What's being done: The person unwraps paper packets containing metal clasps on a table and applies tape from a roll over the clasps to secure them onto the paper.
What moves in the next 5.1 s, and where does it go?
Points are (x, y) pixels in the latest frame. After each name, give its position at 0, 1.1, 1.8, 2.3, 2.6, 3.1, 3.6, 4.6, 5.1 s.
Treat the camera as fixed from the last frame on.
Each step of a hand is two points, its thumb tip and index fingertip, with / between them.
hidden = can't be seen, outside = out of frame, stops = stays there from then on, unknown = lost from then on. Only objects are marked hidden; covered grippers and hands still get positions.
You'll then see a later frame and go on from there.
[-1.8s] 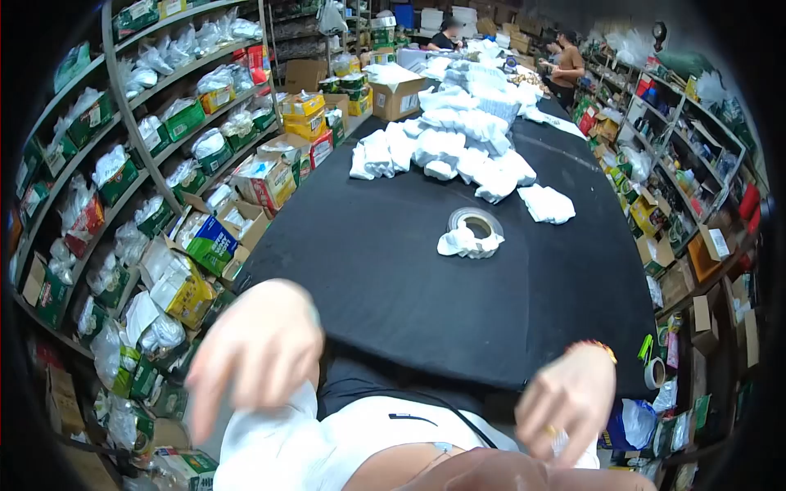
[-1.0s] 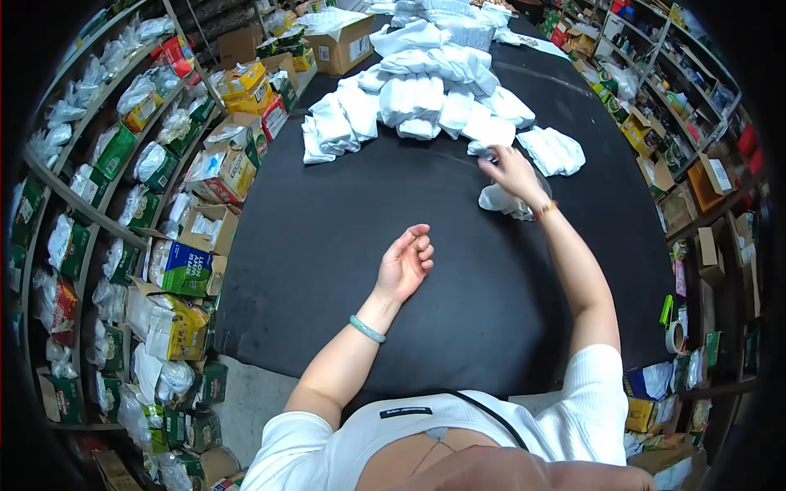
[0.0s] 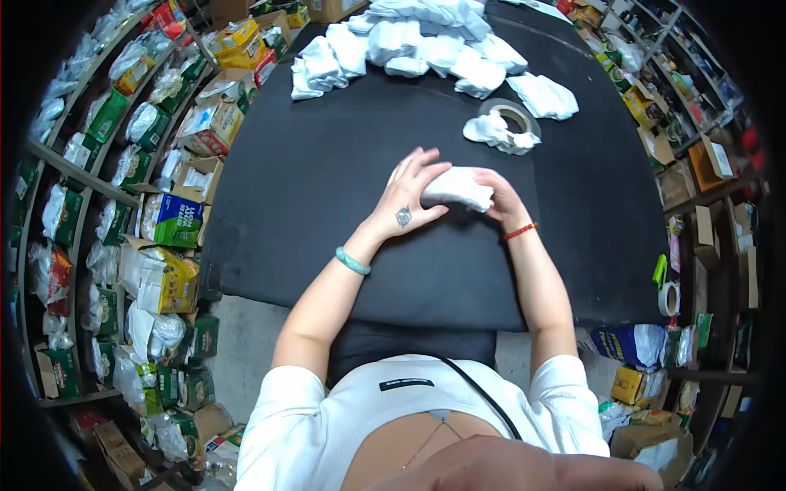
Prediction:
white paper packet wrapper: (458, 188) (397, 213) (386, 237) (379, 251) (384, 273) stops
left hand: (438, 187)/(441, 161) (367, 240)/(358, 231) (396, 285)/(397, 281) (400, 306)/(400, 302) (391, 420)/(420, 410) outside outside outside outside
right hand: (477, 175)/(462, 178) (465, 190)/(457, 193) (422, 205)/(415, 194) (419, 215)/(415, 207) (437, 199)/(425, 186) (609, 458)/(609, 484) outside unknown

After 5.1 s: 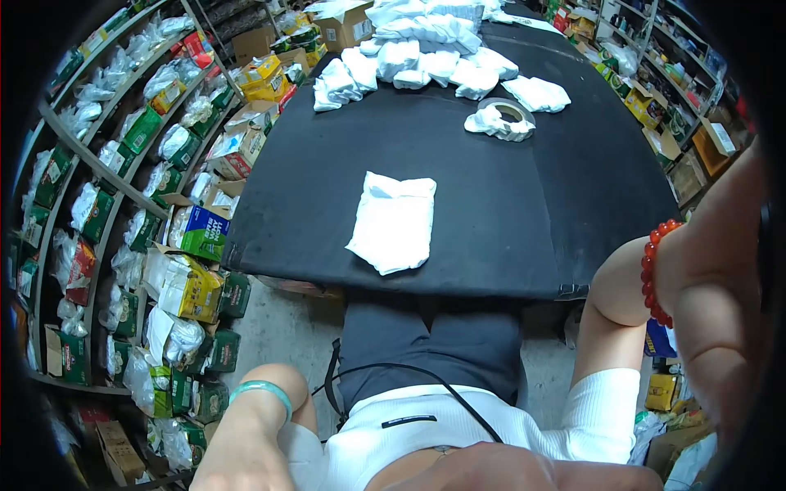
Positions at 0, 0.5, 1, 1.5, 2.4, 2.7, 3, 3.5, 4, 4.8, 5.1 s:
white paper packet wrapper: (393, 222) (393, 222) (392, 222) (401, 218) (416, 212) (417, 212) (437, 210) (437, 208) (437, 209) (438, 205) (453, 204)
left hand: outside outside (213, 441)/(244, 463) (390, 200)/(394, 195) (389, 186)/(392, 169) (388, 186)/(391, 169) (391, 186)/(394, 168) (387, 188)/(387, 172) (384, 190)/(384, 176) (375, 196)/(369, 177) (378, 200)/(370, 184)

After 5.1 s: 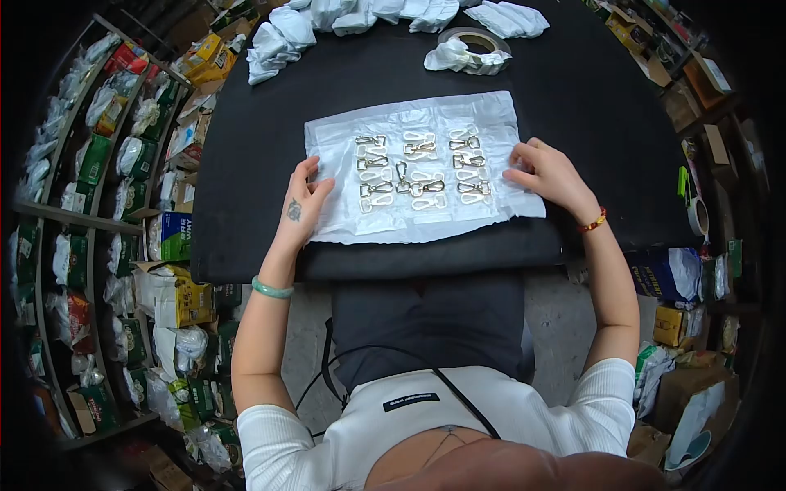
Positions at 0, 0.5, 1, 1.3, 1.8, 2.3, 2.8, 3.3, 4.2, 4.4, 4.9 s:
tape roll with white paper wad: (470, 50) (470, 50) (470, 50) (470, 50) (470, 50) (470, 50) (465, 46) (398, 77) (381, 112) (392, 108) (377, 115)
white paper packet wrapper: (420, 168) (438, 175) (439, 177) (424, 183) stops
translucent sheet with metal clasps: (420, 168) (420, 168) (438, 176) (435, 171) (359, 162) (295, 198) (284, 206) stops
left hand: (328, 180)/(317, 160) (357, 193)/(342, 159) (363, 189)/(351, 154) (357, 175)/(351, 145) (269, 178)/(261, 142) (221, 215)/(213, 188) (388, 148)/(392, 140) (393, 148)/(391, 144) (383, 158)/(378, 155) (377, 161)/(371, 156) (382, 180)/(372, 177)
right hand: (514, 177)/(516, 169) (533, 187)/(531, 166) (521, 186)/(519, 156) (518, 167)/(510, 134) (456, 137)/(436, 98) (411, 111)/(409, 87) (457, 64)/(479, 54) (416, 68)/(407, 86) (400, 114)/(402, 145) (417, 107)/(413, 138) (405, 115)/(396, 148)

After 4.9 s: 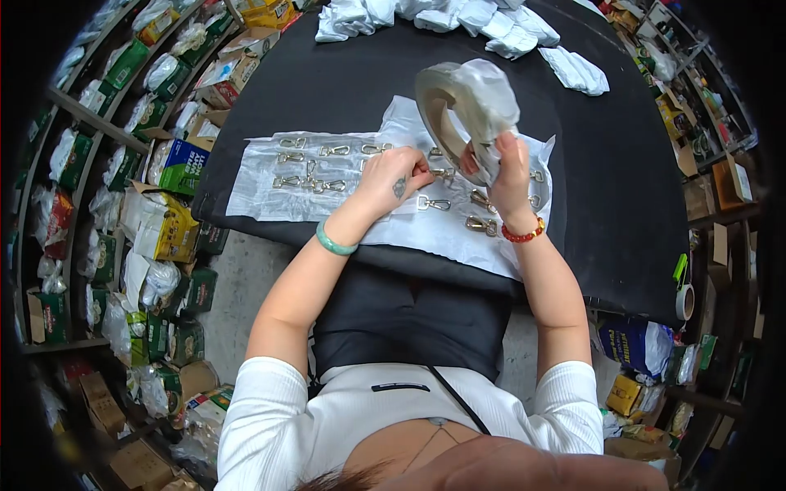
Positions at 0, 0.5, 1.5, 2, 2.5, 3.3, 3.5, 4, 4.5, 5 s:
tape roll with white paper wad: (467, 118) (452, 131) (499, 120) (465, 143) (496, 122) (555, 129) (522, 134) (519, 137) (510, 142) (533, 139)
left hand: (428, 177)/(419, 171) (426, 177)/(417, 173) (450, 201)/(453, 188) (414, 201)/(410, 197) (420, 197)/(413, 193) (479, 160)/(475, 151) (476, 166)/(472, 156) (480, 176)/(474, 169) (471, 182)/(466, 174) (477, 196)/(475, 186)
right hand: (493, 129)/(467, 154) (471, 149)/(457, 168) (529, 115)/(492, 115) (483, 156)/(455, 157) (521, 133)/(493, 130) (558, 135)/(536, 137) (539, 142)/(516, 141) (532, 146)/(512, 148) (526, 152)/(505, 155) (547, 156)/(521, 148)

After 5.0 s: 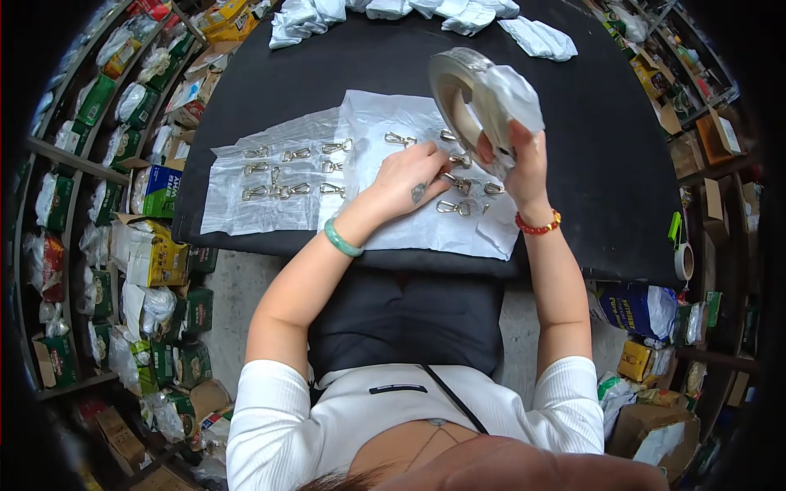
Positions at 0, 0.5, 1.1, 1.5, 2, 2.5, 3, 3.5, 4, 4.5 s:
tape roll with white paper wad: (484, 107) (488, 136) (496, 161) (492, 171) (522, 153) (562, 155) (552, 114) (556, 138) (556, 140) (551, 162)
left hand: (443, 178)/(440, 168) (440, 180)/(434, 175) (443, 208)/(439, 199) (437, 206)/(430, 200) (444, 205)/(439, 200) (499, 147)/(497, 140) (486, 153)/(482, 145) (490, 163)/(489, 152) (488, 170)/(485, 162) (491, 187)/(486, 179)
right hand: (505, 123)/(476, 120) (506, 162)/(482, 141) (523, 194)/(493, 167) (512, 204)/(487, 171) (544, 187)/(523, 159) (581, 175)/(557, 161) (572, 134)/(542, 126) (581, 152)/(545, 141) (571, 161)/(539, 156) (576, 186)/(540, 178)

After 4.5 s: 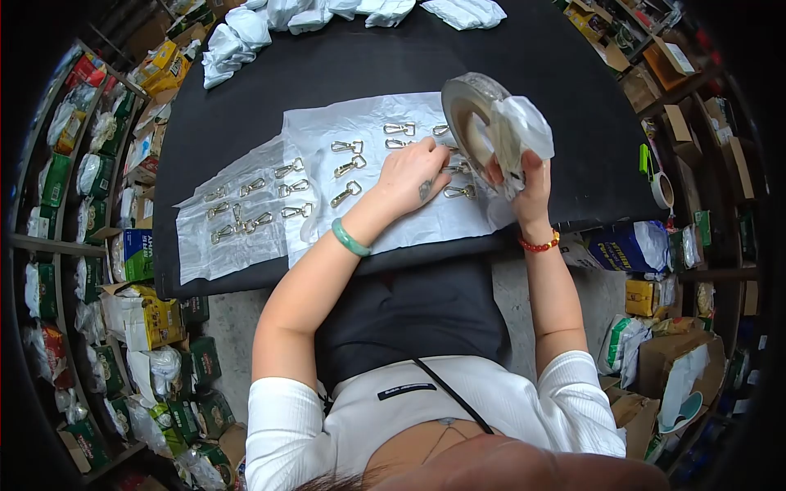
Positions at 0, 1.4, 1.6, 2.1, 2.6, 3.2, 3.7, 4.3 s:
tape roll with white paper wad: (495, 129) (479, 157) (480, 154) (479, 135) (391, 92) (265, 115) (280, 110) (277, 122)
translucent sheet with metal clasps: (244, 207) (244, 207) (244, 207) (244, 207) (244, 207) (244, 207) (253, 216) (260, 223)
left hand: (445, 168)/(438, 162) (446, 190)/(433, 191) (445, 218)/(445, 192) (390, 363)/(388, 357) (398, 338)/(400, 330) (326, 234)/(308, 218) (324, 204)/(321, 192) (290, 172)/(284, 169)
right hand: (526, 145)/(489, 147) (508, 174)/(483, 165) (510, 175)/(480, 153) (525, 154)/(481, 132) (444, 94)/(397, 90) (292, 105)/(277, 128) (295, 110)/(300, 125) (293, 121)/(291, 139)

